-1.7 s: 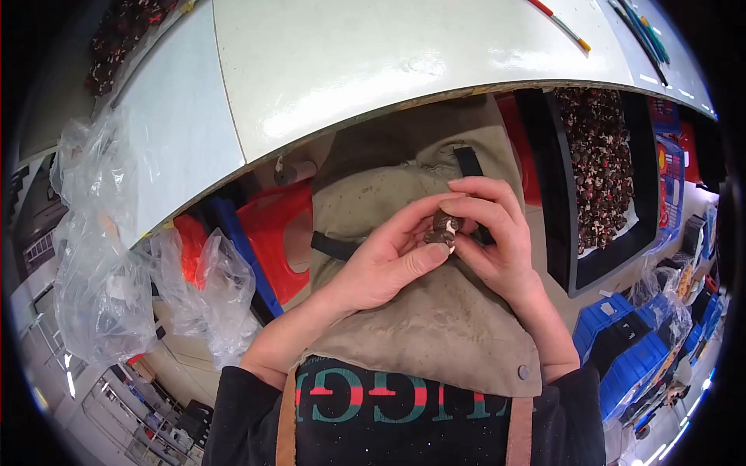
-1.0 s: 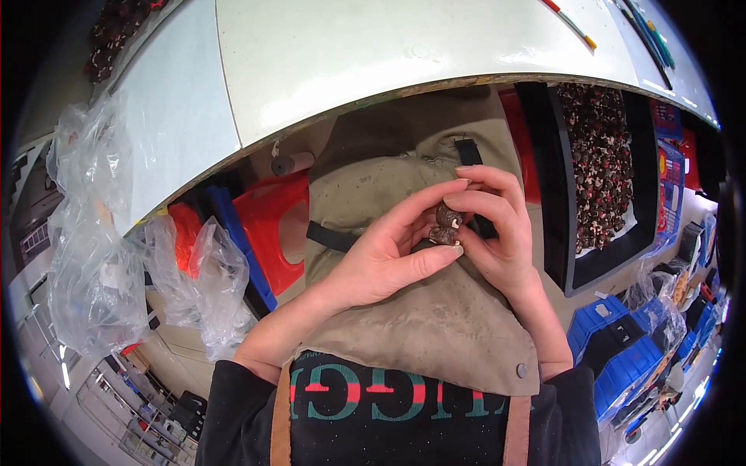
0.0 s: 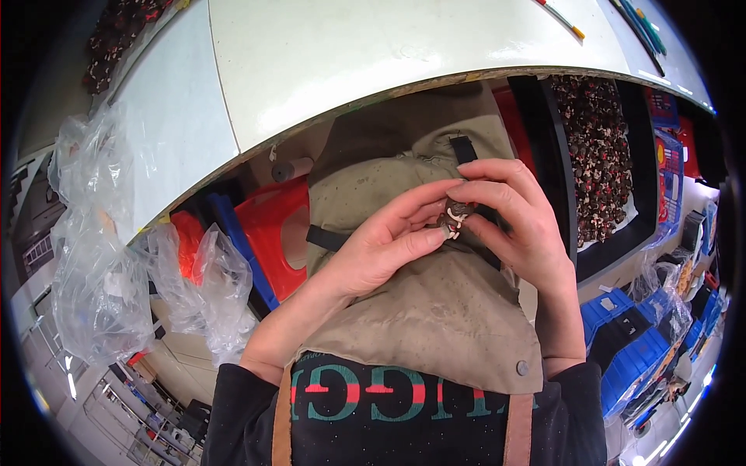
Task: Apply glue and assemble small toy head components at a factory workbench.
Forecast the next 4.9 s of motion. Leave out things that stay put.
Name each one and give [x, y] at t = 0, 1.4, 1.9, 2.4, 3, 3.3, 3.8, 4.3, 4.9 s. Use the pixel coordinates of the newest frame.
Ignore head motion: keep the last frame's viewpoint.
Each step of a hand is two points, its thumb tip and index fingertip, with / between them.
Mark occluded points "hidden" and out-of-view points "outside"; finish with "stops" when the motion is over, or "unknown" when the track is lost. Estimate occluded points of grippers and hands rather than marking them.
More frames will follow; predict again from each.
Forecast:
small brown-haired doll figurine with red bow: [455, 218] [460, 228] [456, 231] [452, 230] [446, 227] [443, 233] [434, 234] stops
left hand: [443, 230]/[452, 180] [437, 235]/[454, 205] [445, 222]/[455, 205] [441, 212]/[461, 197] [432, 201]/[458, 193] [436, 204]/[455, 199] [426, 198]/[451, 193] [431, 200]/[454, 201] [431, 201]/[458, 199]
right hand: [474, 216]/[464, 190] [453, 249]/[473, 221] [448, 247]/[462, 222] [445, 244]/[457, 223] [439, 241]/[451, 221] [437, 245]/[447, 226] [428, 247]/[443, 231] [430, 250]/[443, 233] [433, 250]/[447, 233]

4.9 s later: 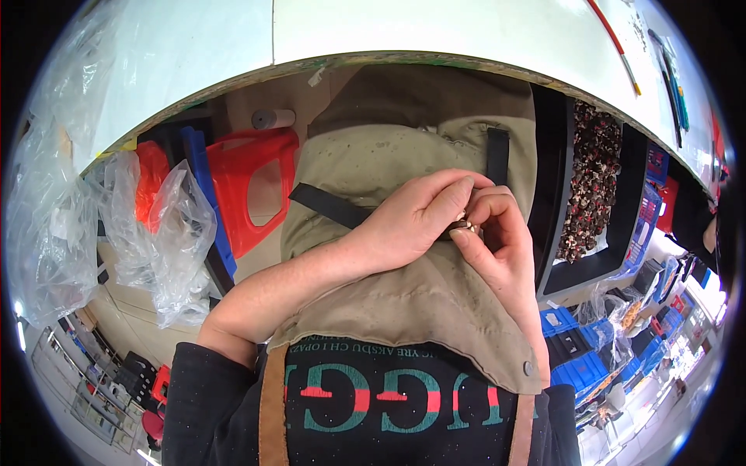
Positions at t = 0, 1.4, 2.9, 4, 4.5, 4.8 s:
small brown-haired doll figurine with red bow: [463, 221] [465, 220] [467, 212] [471, 180] [427, 161] [421, 193]
left hand: [472, 184]/[487, 188] [471, 188]/[486, 190] [469, 191]/[468, 177] [474, 196]/[482, 151] [413, 155]/[435, 114] [411, 198]/[431, 151]
right hand: [453, 234]/[472, 220] [458, 241]/[475, 220] [464, 232]/[475, 218] [483, 211]/[491, 199] unknown

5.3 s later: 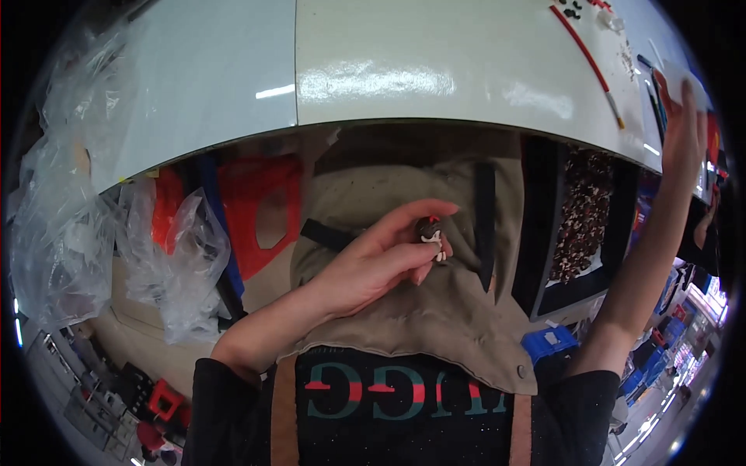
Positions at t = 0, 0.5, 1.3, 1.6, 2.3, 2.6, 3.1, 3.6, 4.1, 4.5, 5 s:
small brown-haired doll figurine with red bow: [432, 236] [437, 244] [437, 249] [436, 249] [435, 248] [435, 246] [435, 245] [444, 236] [443, 248] [444, 222] [460, 245]
white glue bottle with blue nozzle: [683, 86] [566, 262] [510, 279] [508, 279] [508, 282] [510, 280] [510, 278] [528, 270] hidden [653, 44] [653, 44]
left hand: [428, 247]/[446, 209] [433, 256]/[452, 221] [435, 265]/[453, 221] [435, 264]/[453, 221] [434, 265]/[455, 221] [434, 263]/[455, 218] [431, 259]/[454, 216] [437, 254]/[462, 205] [428, 239]/[448, 214] [422, 227]/[441, 193] [448, 251]/[463, 224]

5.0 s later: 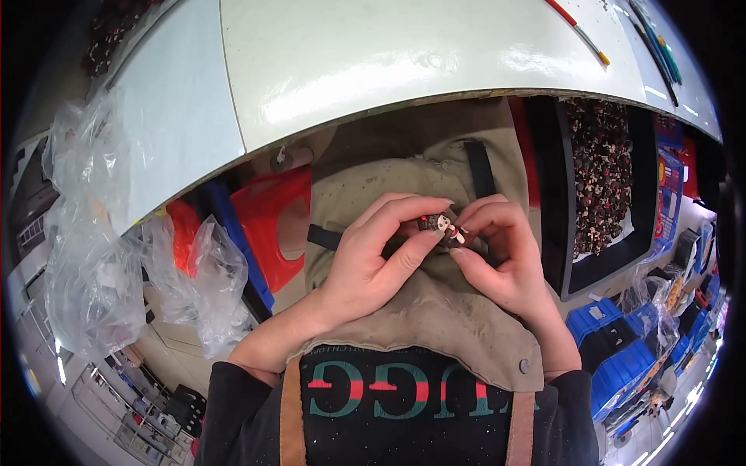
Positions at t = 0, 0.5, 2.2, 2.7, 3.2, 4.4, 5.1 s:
small brown-haired doll figurine with red bow: [444, 227] [432, 247] [443, 253] [453, 253] [415, 222] [431, 267] [429, 219]
left hand: [430, 237]/[440, 204] [421, 225]/[444, 209] [436, 273]/[453, 206] [444, 271]/[455, 215] [417, 232]/[435, 189] [435, 279]/[448, 229] [438, 230]/[433, 186]
right hand: [457, 258]/[469, 222] [443, 264]/[450, 241] [455, 265]/[460, 249] [459, 266]/[463, 252] [434, 236]/[434, 222] [447, 281]/[449, 267] [442, 229]/[441, 218]

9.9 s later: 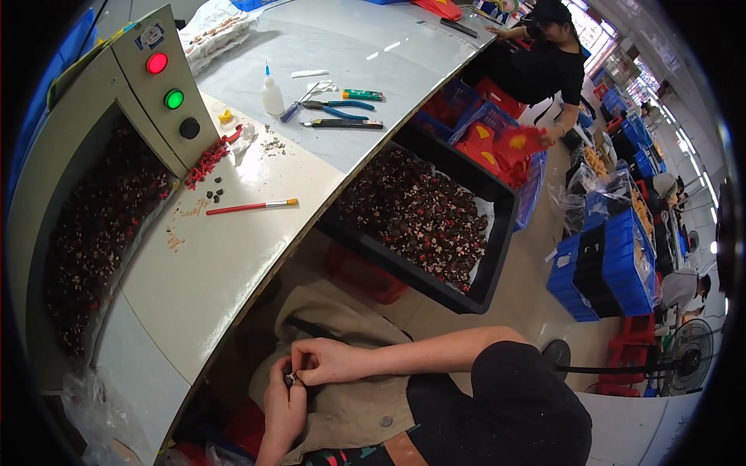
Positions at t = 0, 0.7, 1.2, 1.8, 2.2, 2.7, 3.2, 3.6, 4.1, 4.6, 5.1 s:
small brown-haired doll figurine with red bow: [290, 377] [290, 379] [291, 378] [294, 375] [294, 379] [291, 383] [292, 379] [292, 378] [283, 379] [286, 363] [285, 371]
right hand: [299, 379]/[299, 372] [298, 380]/[299, 373] [299, 381]/[299, 373] [303, 378]/[303, 371] [302, 381]/[301, 373] [296, 384]/[298, 377] [299, 379]/[298, 372] [302, 380]/[301, 372] [294, 380]/[292, 373] [304, 366]/[296, 354] [308, 378]/[298, 362]

